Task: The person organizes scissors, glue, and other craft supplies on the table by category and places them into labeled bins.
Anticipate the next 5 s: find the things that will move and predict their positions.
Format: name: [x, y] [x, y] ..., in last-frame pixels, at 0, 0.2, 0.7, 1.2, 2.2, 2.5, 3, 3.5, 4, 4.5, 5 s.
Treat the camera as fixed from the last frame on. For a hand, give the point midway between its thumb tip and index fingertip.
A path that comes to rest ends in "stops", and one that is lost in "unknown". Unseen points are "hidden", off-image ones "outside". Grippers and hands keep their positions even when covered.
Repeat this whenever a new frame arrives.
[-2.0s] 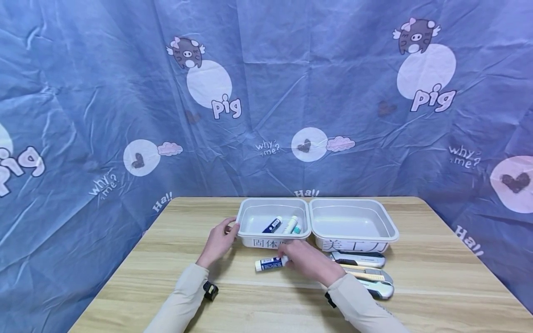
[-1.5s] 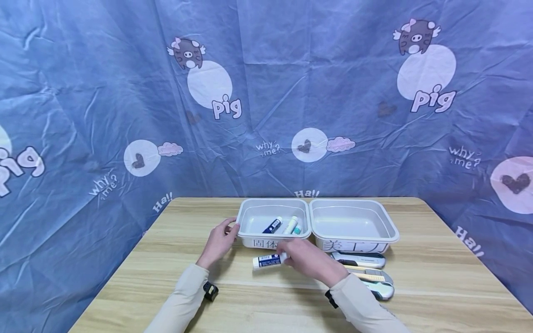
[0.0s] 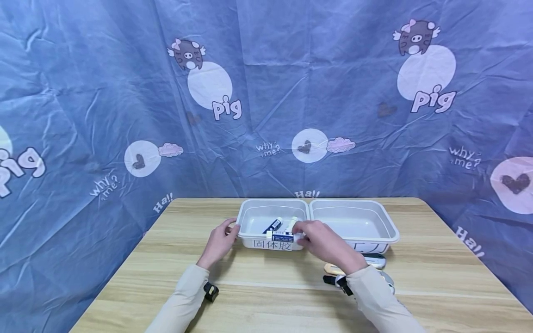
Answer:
blue and white glue stick: [283, 238] [285, 235] [293, 230] [296, 230] [284, 231] hidden hidden hidden hidden hidden hidden
black and white utility knife: [340, 281] [340, 281] [340, 281] [340, 281] [340, 281] [340, 281] [340, 281] [340, 281] [340, 281] [340, 281] [380, 298]
right hand: [301, 242] [302, 239] [312, 233] [316, 232] [316, 230] [317, 232] [325, 238] [344, 251] [363, 267] [373, 288] [375, 296]

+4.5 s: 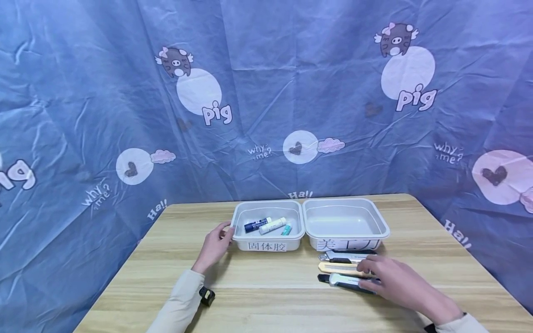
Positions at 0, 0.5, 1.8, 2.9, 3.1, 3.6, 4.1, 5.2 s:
black and white utility knife: [351, 283] [352, 284] [351, 284] [342, 255] [340, 249] [334, 241] [333, 235] [334, 224]
right hand: [365, 283] [367, 291] [367, 292] [356, 262] [352, 255] [349, 247] [347, 241] [347, 229]

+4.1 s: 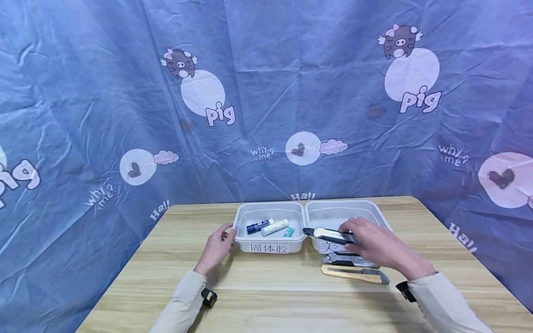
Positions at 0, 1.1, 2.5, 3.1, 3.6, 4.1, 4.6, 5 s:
black and white utility knife: [336, 237] [337, 226] [340, 225] [341, 225] [343, 228] [346, 231] [339, 236] [339, 236]
right hand: [350, 243] [350, 231] [356, 227] stops

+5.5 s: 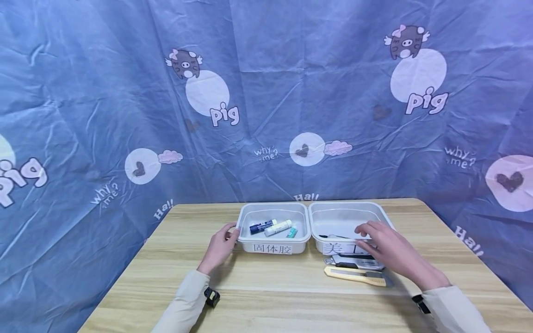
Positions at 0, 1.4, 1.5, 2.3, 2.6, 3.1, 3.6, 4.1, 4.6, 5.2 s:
yellow utility knife: [357, 275] [357, 275] [356, 274] [357, 277] [353, 275] [343, 264] [338, 246] [338, 234] [343, 228] [347, 227]
right hand: [363, 242] [372, 285] [373, 286] [374, 291] [371, 286] [361, 275] [355, 256] [354, 243] [358, 235] [364, 235]

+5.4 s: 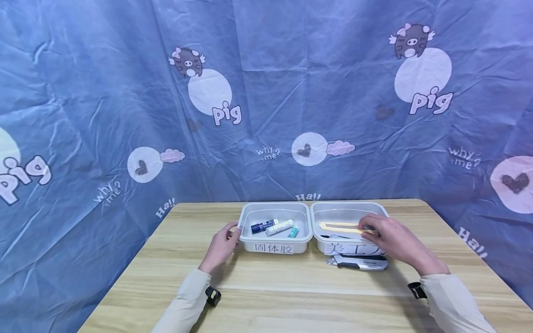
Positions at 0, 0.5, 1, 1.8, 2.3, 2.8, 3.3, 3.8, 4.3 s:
yellow utility knife: [350, 228] [351, 230] [351, 231] [353, 233] [359, 235] hidden hidden hidden [366, 239]
right hand: [368, 235] [370, 237] [371, 237] [371, 238] [371, 237] [372, 236] [368, 234] [370, 249] [370, 268]

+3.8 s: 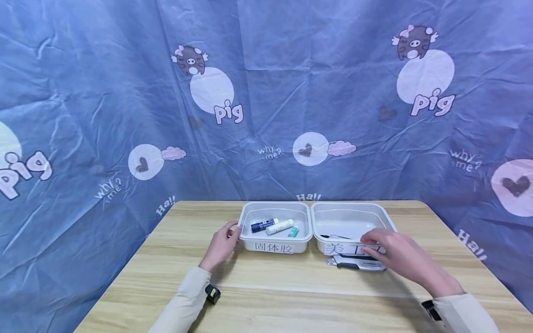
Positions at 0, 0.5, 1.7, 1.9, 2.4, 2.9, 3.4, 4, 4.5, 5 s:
silver utility knife with black grip: [356, 263] [356, 263] [357, 264] [357, 264] [356, 266] [352, 268] [348, 262] [344, 253] [345, 239] [342, 231]
right hand: [370, 250] [370, 269] [373, 272] [373, 273] [372, 275] [369, 278] [366, 272] [362, 262] [362, 248] [361, 240]

